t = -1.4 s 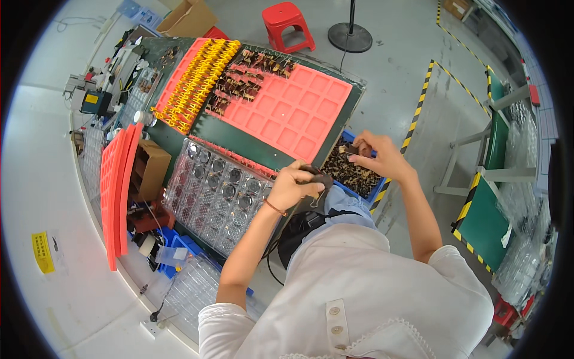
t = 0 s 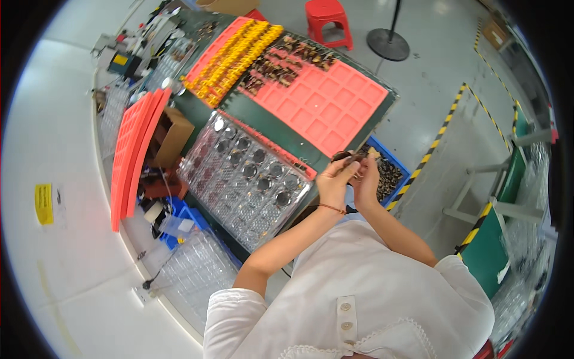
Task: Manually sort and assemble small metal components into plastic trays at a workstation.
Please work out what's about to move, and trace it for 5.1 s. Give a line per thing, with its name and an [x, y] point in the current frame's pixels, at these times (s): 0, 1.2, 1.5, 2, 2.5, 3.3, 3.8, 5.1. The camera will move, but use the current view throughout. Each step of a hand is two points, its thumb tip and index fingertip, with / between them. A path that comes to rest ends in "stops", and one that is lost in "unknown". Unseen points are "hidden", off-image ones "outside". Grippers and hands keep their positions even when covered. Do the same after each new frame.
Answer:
stack of dark round discs with binder clips: [346, 160] [210, 139] [201, 154] hidden hidden hidden hidden hidden
bunch of dark discs with binder clips: [252, 84] [252, 84] [252, 84] [252, 84] [254, 77] [314, 113] [316, 142] [336, 146]
left hand: [353, 165]/[352, 158] [211, 139]/[208, 140] [202, 151]/[201, 151] [224, 116]/[221, 113] [263, 89]/[257, 86] [314, 133]/[314, 130] [315, 152]/[315, 145] [327, 144]/[330, 142]
right hand: [373, 155]/[356, 162] [405, 180]/[406, 186] [401, 184]/[402, 186] [401, 196]/[401, 196] [414, 208]/[413, 209] [327, 89]/[332, 103] [357, 107]/[357, 122] [346, 175]/[354, 173]

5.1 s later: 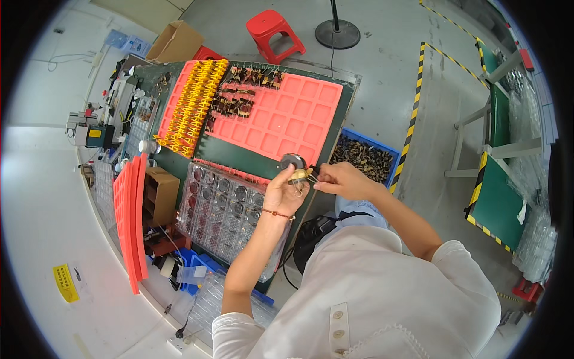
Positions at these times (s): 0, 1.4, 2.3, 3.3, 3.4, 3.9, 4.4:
bunch of dark discs with binder clips: [295, 168] [190, 206] [178, 215] hidden hidden hidden hidden
bunch of dark discs with binder clips: [242, 109] [242, 109] [242, 109] [245, 107] [246, 108] [250, 108] [276, 126]
left hand: [290, 166]/[294, 163] [193, 209]/[192, 212] [180, 213]/[178, 211] [250, 116]/[248, 115] [253, 116]/[251, 116] [255, 114]/[253, 115] [282, 131]/[282, 137]
right hand: [318, 189]/[327, 183] [402, 167]/[398, 174] [390, 166]/[386, 169] [410, 179]/[408, 181] [406, 176]/[405, 177] [404, 174]/[402, 175] [347, 122]/[346, 117]

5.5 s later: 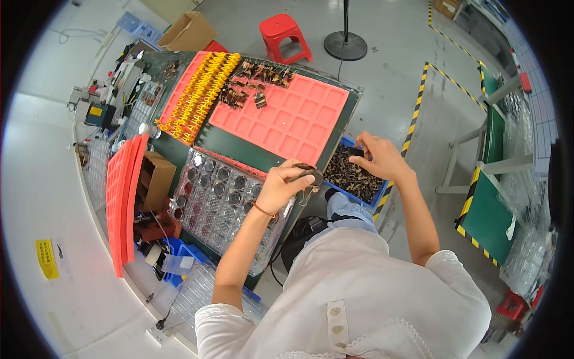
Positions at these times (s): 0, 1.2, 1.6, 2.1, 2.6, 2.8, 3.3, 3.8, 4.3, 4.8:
bunch of dark discs with binder clips: [308, 175] [328, 163] [306, 158] [306, 187] hidden hidden hidden [354, 198] [223, 219] [192, 192]
black and gold binder clip: hidden hidden [316, 160] [361, 182] hidden hidden hidden hidden hidden hidden
black and gold binder clip: hidden hidden hidden hidden hidden hidden [346, 193] [364, 186] hidden hidden
left hand: [310, 179]/[313, 177] [326, 164]/[322, 163] [304, 161]/[303, 162] [307, 191]/[304, 182] [335, 239]/[329, 237] [331, 238]/[327, 239] [338, 214]/[337, 214] [353, 200]/[350, 206] [228, 223]/[222, 216] [203, 190]/[200, 190]
right hand: [353, 161]/[361, 146] [334, 176]/[334, 159] [317, 165]/[312, 161] [359, 181]/[365, 179] [359, 218]/[361, 211] [347, 201]/[346, 195] [348, 192]/[349, 189] [365, 179]/[365, 181] [376, 173]/[374, 176] [363, 171]/[361, 172]

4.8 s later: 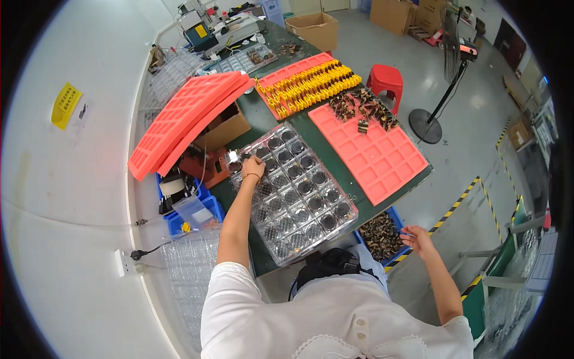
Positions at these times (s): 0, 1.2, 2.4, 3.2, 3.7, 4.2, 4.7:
single dark disc with binder clips: [363, 126] [360, 155] [251, 177] hidden hidden hidden hidden
bunch of dark discs with binder clips: [387, 120] [387, 120] [387, 120] [381, 123] [378, 139] [389, 182] [376, 200]
left hand: [264, 164]/[259, 163] [364, 147]/[370, 150] [254, 176]/[252, 172] [285, 181]/[288, 174] [377, 158]/[368, 150] [395, 203]/[387, 192] [383, 213]/[377, 206]
right hand: [410, 227]/[406, 227] [376, 152]/[373, 142] [396, 219]/[398, 216] [386, 127]/[379, 118] [377, 152]/[381, 141] [384, 165]/[382, 176] [396, 178]/[397, 181]

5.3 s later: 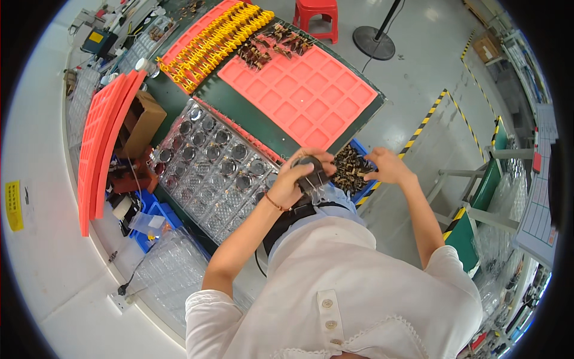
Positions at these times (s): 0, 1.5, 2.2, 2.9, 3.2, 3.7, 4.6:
bunch of dark discs with binder clips: [311, 175] [315, 157] [184, 179] [187, 181] [186, 157] hidden hidden
bunch of dark discs with binder clips: [254, 56] [254, 56] [254, 56] [254, 56] [254, 56] [253, 59] [282, 128]
left hand: [313, 168]/[322, 154] [328, 162]/[337, 158] [188, 177]/[187, 169] [202, 183]/[187, 170] [196, 162]/[188, 152] [262, 73]/[256, 70] [294, 144]/[288, 136]
right hand: [366, 176]/[369, 160] [328, 146]/[314, 150] [373, 173]/[369, 178] [371, 171]/[370, 172] [373, 169]/[372, 170] [401, 181]/[399, 183] [299, 85]/[299, 108]

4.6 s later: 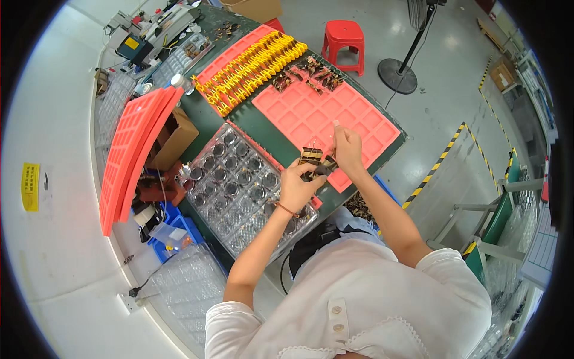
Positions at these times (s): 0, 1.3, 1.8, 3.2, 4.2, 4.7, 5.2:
bunch of dark discs with binder clips: [316, 164] [346, 194] [341, 190] [211, 214] [211, 209] hidden hidden
bunch of dark discs with binder clips: [330, 80] [330, 80] [330, 80] [330, 80] [330, 80] [327, 82] [319, 94]
black and gold binder clip: hidden [346, 201] [367, 194] hidden hidden hidden hidden
left hand: [323, 179]/[319, 171] [346, 193]/[346, 189] [343, 191]/[342, 186] [218, 224]/[213, 220] [215, 218]/[212, 211] [245, 202]/[244, 193] [329, 151]/[319, 138]
right hand: [333, 124]/[330, 145] [343, 217]/[352, 209] [363, 199]/[355, 200] [390, 211]/[391, 211] [394, 194]/[397, 190] [336, 85]/[330, 80] [327, 102]/[327, 92]

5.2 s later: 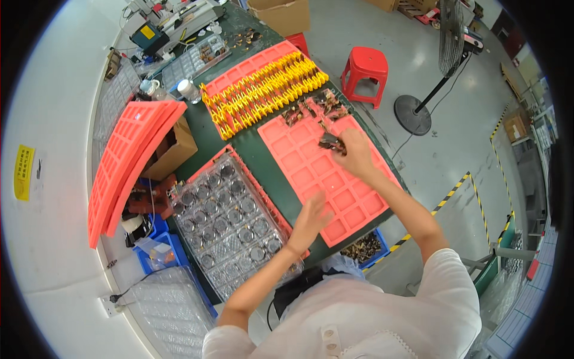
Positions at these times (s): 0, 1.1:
bunch of dark discs with binder clips: [333, 144] [304, 277]
left hand: [329, 211]/[322, 192] [308, 285]/[315, 282]
right hand: [339, 152]/[342, 142] [318, 270]/[325, 255]

